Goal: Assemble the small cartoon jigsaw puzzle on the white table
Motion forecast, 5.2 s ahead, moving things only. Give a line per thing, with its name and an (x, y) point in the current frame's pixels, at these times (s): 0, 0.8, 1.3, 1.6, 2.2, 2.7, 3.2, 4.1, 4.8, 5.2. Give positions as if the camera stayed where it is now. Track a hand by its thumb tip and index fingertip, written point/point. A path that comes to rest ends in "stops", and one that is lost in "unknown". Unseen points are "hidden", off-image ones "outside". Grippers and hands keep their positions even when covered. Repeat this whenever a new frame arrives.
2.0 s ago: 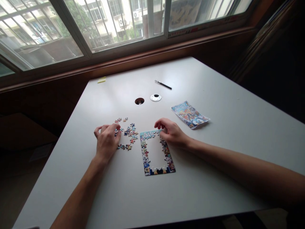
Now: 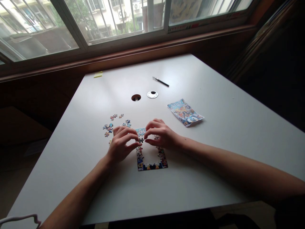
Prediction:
small light blue jigsaw piece: (142, 140) (142, 141) (142, 140) (142, 140) (151, 127) (153, 130) (154, 130) (151, 127) (153, 121) (152, 124)
right hand: (146, 140)/(146, 140) (146, 140)/(147, 140) (145, 140)/(146, 140) (146, 140)/(146, 140) (152, 126)/(152, 126) (156, 130)/(157, 130) (156, 130)/(157, 130) (155, 129)/(153, 124) (155, 119)/(152, 120) (153, 127)/(153, 125)

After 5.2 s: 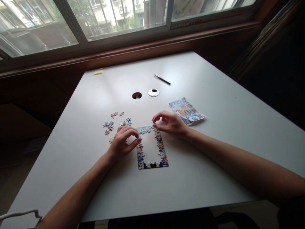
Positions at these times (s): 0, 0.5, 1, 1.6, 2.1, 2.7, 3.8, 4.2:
small light blue jigsaw piece: (153, 123) (152, 130) (153, 130) (154, 130) (154, 131) (154, 131) (154, 131) hidden
left hand: (141, 139)/(138, 139) (141, 139)/(138, 140) (141, 139)/(138, 140) (141, 138)/(137, 140) (140, 138)/(137, 140) (141, 138)/(138, 139) (140, 140)/(138, 140) (129, 131)/(129, 131)
right hand: (154, 126)/(154, 123) (154, 131)/(154, 131) (154, 132)/(154, 130) (158, 127)/(154, 130) (158, 128)/(154, 132) (158, 127)/(153, 132) (152, 129)/(148, 125) (153, 129)/(148, 125)

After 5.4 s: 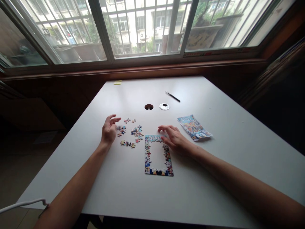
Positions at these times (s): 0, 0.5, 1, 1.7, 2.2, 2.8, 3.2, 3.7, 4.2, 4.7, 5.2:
left hand: (116, 126)/(116, 116) (117, 126)/(121, 121) (116, 128)/(117, 128) (125, 131)/(130, 127) (123, 129)/(130, 121) (121, 129)/(127, 121) (122, 130)/(129, 121) (121, 130)/(129, 122) (119, 129)/(125, 120) (127, 132)/(132, 131) (136, 149)/(143, 142)

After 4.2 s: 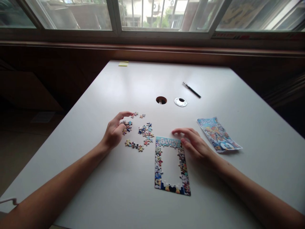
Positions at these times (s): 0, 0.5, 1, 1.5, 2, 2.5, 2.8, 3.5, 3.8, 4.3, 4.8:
left hand: (125, 126)/(132, 115) (135, 132)/(141, 131) (145, 154)/(154, 146) (144, 156)/(154, 144) (143, 148)/(143, 150) (141, 145)/(144, 143) (142, 144)/(142, 145) (144, 147)/(142, 145) (141, 145)/(142, 145) (140, 145)/(142, 145) (142, 146)/(143, 147)

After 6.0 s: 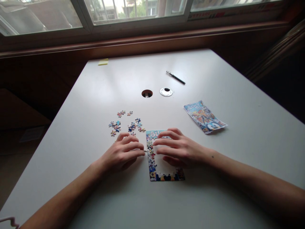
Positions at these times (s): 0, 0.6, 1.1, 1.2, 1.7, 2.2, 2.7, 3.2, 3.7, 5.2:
small multicolored jigsaw piece: (146, 151) (151, 151) (151, 149) (151, 149) (152, 151) (156, 155) (157, 150) (158, 142) stops
left hand: (138, 154)/(145, 155) (139, 154)/(151, 152) (138, 154)/(152, 151) (138, 154)/(151, 151) (139, 155)/(152, 153) (142, 162)/(155, 161) (143, 160)/(154, 155) (142, 158)/(149, 155) (142, 158)/(149, 155) (144, 159)/(153, 156)
right hand: (165, 156)/(158, 154) (163, 161)/(152, 156) (164, 158)/(153, 153) (164, 157)/(153, 152) (163, 153)/(154, 150) (164, 155)/(161, 155) (164, 149)/(163, 150) (165, 141)/(165, 143) (164, 139)/(164, 141) (160, 139)/(161, 141)

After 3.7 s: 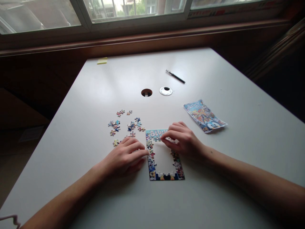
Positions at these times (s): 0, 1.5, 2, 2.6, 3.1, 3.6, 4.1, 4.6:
left hand: (142, 158)/(149, 155) (144, 159)/(153, 156) (144, 159)/(153, 157) (144, 159)/(153, 156) (144, 159)/(153, 156) (144, 160)/(148, 157) (141, 157)/(131, 166) (138, 157)/(127, 167)
right hand: (164, 138)/(164, 141) (160, 139)/(161, 140) (161, 139)/(160, 140) (160, 141)/(158, 141) (160, 141)/(158, 142) (160, 142)/(158, 141) (176, 130)/(190, 136) (182, 131)/(195, 131)

